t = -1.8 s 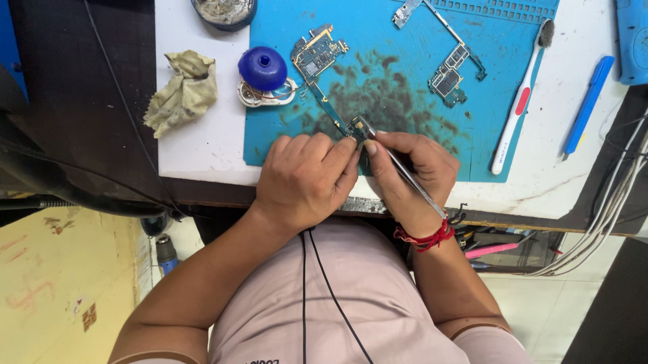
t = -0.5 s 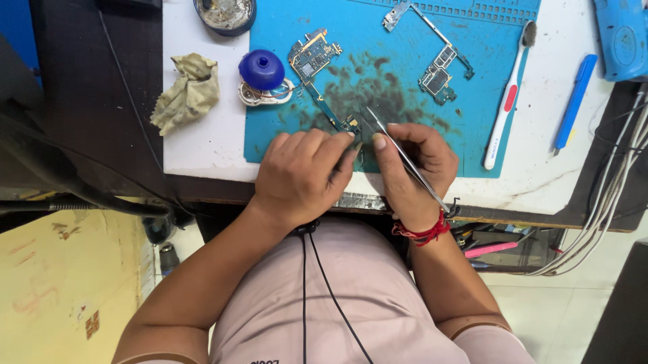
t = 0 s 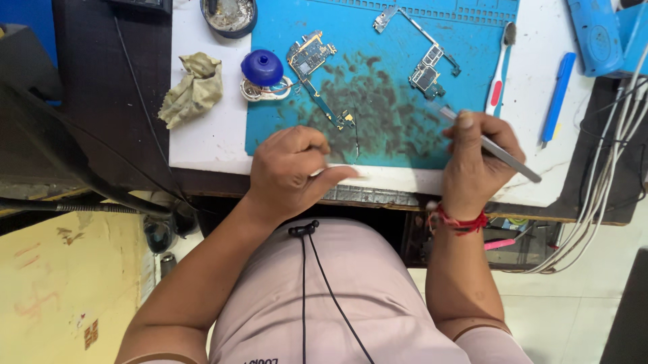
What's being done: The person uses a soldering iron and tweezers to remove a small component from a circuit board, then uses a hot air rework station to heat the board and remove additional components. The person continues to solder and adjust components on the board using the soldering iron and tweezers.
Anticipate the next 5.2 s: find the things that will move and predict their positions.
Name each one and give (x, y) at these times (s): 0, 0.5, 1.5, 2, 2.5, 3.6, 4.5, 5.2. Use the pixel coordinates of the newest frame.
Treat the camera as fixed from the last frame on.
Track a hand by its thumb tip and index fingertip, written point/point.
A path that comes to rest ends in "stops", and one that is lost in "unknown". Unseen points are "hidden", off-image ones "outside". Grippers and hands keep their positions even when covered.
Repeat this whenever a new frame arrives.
metal tweezers: (489, 145) (470, 84) stops
black soldering iron: hidden hidden (400, 157) (451, 117) (431, 152) (402, 179) stops
left hand: (347, 177)/(319, 175) outside (416, 240)/(438, 217) (359, 266)/(368, 252) (340, 143)/(339, 132) (346, 140)/(345, 127) stops
right hand: (464, 117)/(463, 116) (422, 137)/(457, 117) (382, 140)/(400, 126) (428, 85)/(433, 83) (416, 144)/(421, 124) (376, 154)/(387, 149) stops

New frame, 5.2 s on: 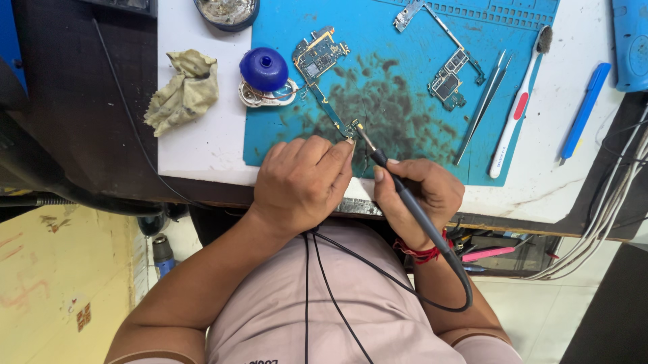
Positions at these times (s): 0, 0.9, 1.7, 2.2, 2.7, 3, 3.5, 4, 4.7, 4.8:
black soldering iron: (406, 198) (415, 201) (418, 193) (414, 196) (412, 196) (404, 200) (393, 201) stops
green L-shaped circuit board with gold edges: (318, 60) (318, 62) (326, 45) (341, 50) (357, 53) (389, 82) stops
left hand: (350, 158)/(350, 145) (351, 158)/(351, 138) (332, 143)/(305, 119) (325, 154)/(325, 116) (329, 147)/(321, 111) (328, 156)/(328, 110) stops
right hand: (382, 168)/(394, 166) (392, 167)/(403, 164) (399, 168)/(413, 161) (393, 169)/(406, 161) (390, 169)/(405, 161) (378, 170)/(392, 164) (367, 175)/(381, 172) stops

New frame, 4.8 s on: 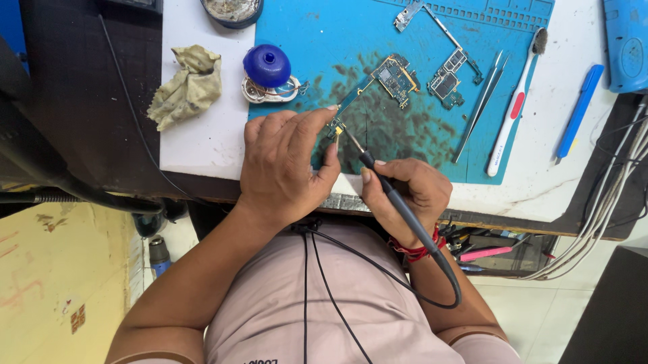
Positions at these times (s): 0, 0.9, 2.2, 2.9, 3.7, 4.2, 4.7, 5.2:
green L-shaped circuit board with gold edges: (393, 80) hidden (393, 80) (392, 81) (392, 81) (393, 81) (402, 105) (396, 134)
right hand: (367, 171)/(381, 167) (367, 172)/(380, 168) (365, 172)/(378, 167) (364, 172)/(377, 166) (363, 173)/(375, 165) (373, 170)/(389, 165) (377, 168)/(394, 160) (371, 169)/(385, 162)

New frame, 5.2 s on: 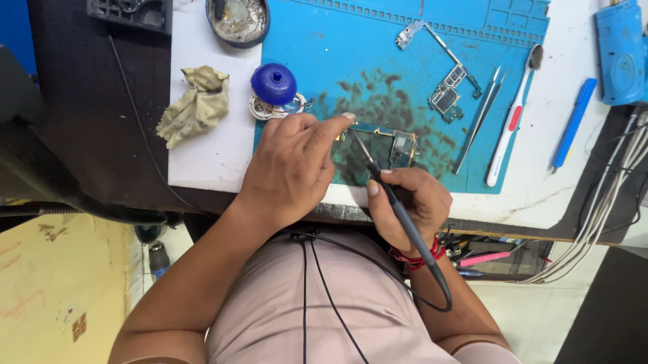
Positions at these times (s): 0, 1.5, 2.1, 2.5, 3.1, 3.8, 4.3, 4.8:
black soldering iron: (397, 210) (411, 196) stops
left hand: (328, 153)/(350, 114) (330, 165)/(336, 138) stops

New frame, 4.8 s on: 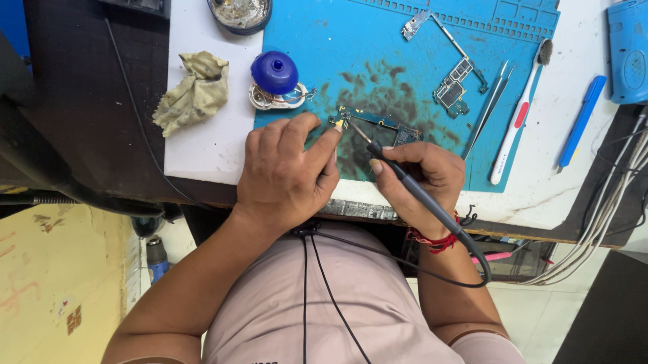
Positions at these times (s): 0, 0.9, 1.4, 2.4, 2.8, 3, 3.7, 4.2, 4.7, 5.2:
black soldering iron: (411, 185) (412, 188) (411, 188) (411, 188) (411, 186) (411, 185) (421, 192) (392, 240) (445, 184) (403, 177)
green L-shaped circuit board with gold edges: (403, 134) (405, 135) (404, 136) (405, 136) (405, 135) (404, 135) (407, 138) (408, 149) (407, 149) (380, 138)
right hand: (378, 163)/(390, 155) (379, 163)/(391, 156) (377, 164)/(389, 156) (376, 164)/(389, 156) (377, 163)/(389, 155) (377, 163)/(389, 154) (391, 162)/(403, 161) (375, 206)/(375, 198) (410, 176)/(438, 140) (364, 155)/(402, 122)

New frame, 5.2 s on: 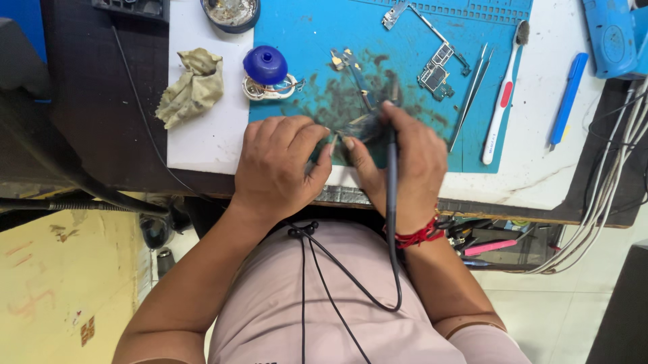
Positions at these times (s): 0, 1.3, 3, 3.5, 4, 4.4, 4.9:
black soldering iron: (392, 162) (400, 192) (319, 103) hidden hidden hidden hidden
green L-shaped circuit board with gold edges: (367, 123) (333, 128) hidden (328, 139) stops
black hot air gun with hose: (28, 123) (28, 123) (28, 123) (28, 123) (28, 123) (6, 124) outside
left hand: (329, 151)/(323, 131) (330, 155)/(319, 103) (303, 160)/(293, 139) (191, 241)/(188, 187) (205, 245)/(202, 206) (60, 148)/(18, 132) (82, 179)/outside
right hand: (354, 143)/(388, 108) (366, 159)/(380, 158) (283, 83)/(298, 67) unknown

